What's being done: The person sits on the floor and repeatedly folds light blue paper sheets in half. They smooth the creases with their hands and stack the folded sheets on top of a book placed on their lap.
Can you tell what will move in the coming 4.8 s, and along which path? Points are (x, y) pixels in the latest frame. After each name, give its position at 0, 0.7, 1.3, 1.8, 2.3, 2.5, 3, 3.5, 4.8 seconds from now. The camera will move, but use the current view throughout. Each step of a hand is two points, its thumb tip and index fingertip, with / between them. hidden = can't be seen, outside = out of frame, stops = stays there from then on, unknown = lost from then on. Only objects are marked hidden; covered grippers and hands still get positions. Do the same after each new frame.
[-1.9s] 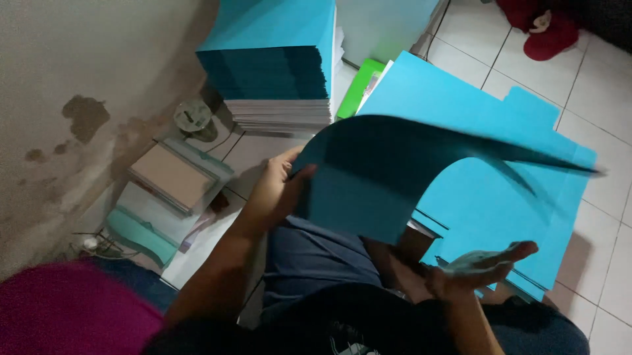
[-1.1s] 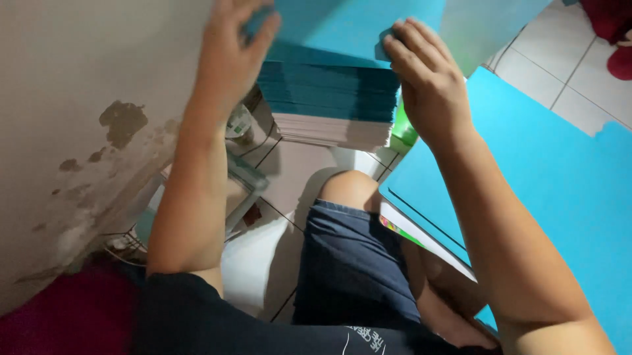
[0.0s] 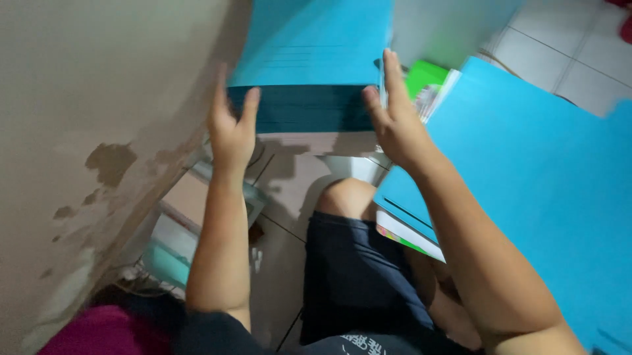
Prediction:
light blue paper folder: (543, 187) (504, 173) (503, 178) (511, 177) (515, 169) stops
left hand: (250, 93)/(231, 69) (535, 333)/(574, 293) (523, 324)/(567, 291) (535, 293)/(572, 278) (534, 285)/(551, 270) (534, 283)/(551, 267) (533, 282)/(551, 266) (534, 283)/(553, 268) (542, 288)/(549, 264)
right hand: (370, 93)/(387, 57) (555, 346)/(587, 314) (557, 346)/(596, 313) (583, 308)/(631, 294) (554, 286)/(594, 271) (543, 280)/(575, 258) (541, 279)/(574, 258) (545, 277)/(581, 258) (560, 276)/(595, 258)

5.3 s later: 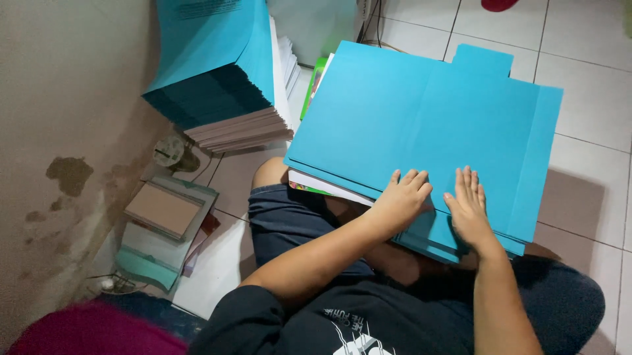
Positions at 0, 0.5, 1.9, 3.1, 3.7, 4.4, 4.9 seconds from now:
light blue paper folder: (425, 130) (424, 130) (360, 115) (353, 146) (357, 154) (360, 115) (359, 118)
left hand: (432, 207)/(425, 190) (425, 199)/(439, 185) (403, 207)/(428, 185) (394, 281)/(391, 274) (437, 199)/(450, 185) (437, 204)/(439, 171) (432, 199)/(439, 168)
right hand: (447, 193)/(458, 169) (520, 202)/(520, 186) (438, 205)/(432, 182) (438, 184)/(443, 158) (438, 184)/(446, 158) (448, 143)/(464, 120) (458, 107)/(474, 85)

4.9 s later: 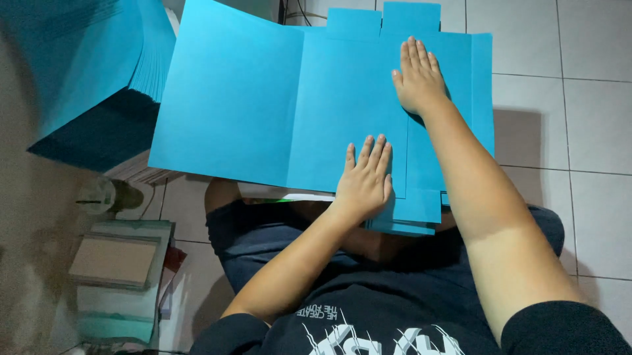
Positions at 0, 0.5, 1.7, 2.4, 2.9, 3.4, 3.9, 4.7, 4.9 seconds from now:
light blue paper folder: (294, 108) (294, 108) (397, 126) (382, 136) (386, 138) (383, 135) (391, 130) (390, 129) (395, 136)
left hand: (391, 178)/(390, 144) (407, 206)/(393, 152) (301, 100)/(299, 93) (359, 142)/(356, 114) (335, 123)/(326, 94) (331, 116)/(313, 86) (357, 138)/(350, 110) (342, 127)/(329, 98) (362, 196)/(359, 152)
right hand: (394, 72)/(406, 44) (426, 136)/(432, 111) (473, 119)/(496, 99) (382, 172)/(379, 140) (339, 122)/(344, 92) (443, 146)/(464, 117) (448, 153)/(471, 125) (430, 119)/(447, 91) (413, 159)/(434, 130)

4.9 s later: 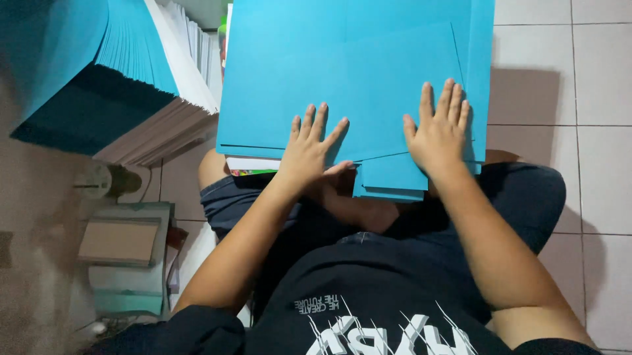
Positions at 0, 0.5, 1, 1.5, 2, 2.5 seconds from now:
light blue paper folder: (380, 97) (373, 89) (146, 32) outside (10, 49) (15, 40)
left hand: (350, 163)/(344, 116) (305, 146)/(319, 123) (91, 126)/(103, 110) outside (18, 120)/outside (25, 120)/(1, 114)
right hand: (400, 120)/(422, 86) (469, 110)/(487, 75) (256, 118)/(256, 61) (57, 67)/(58, 52) (78, 65)/(81, 33) (85, 64)/(92, 35)

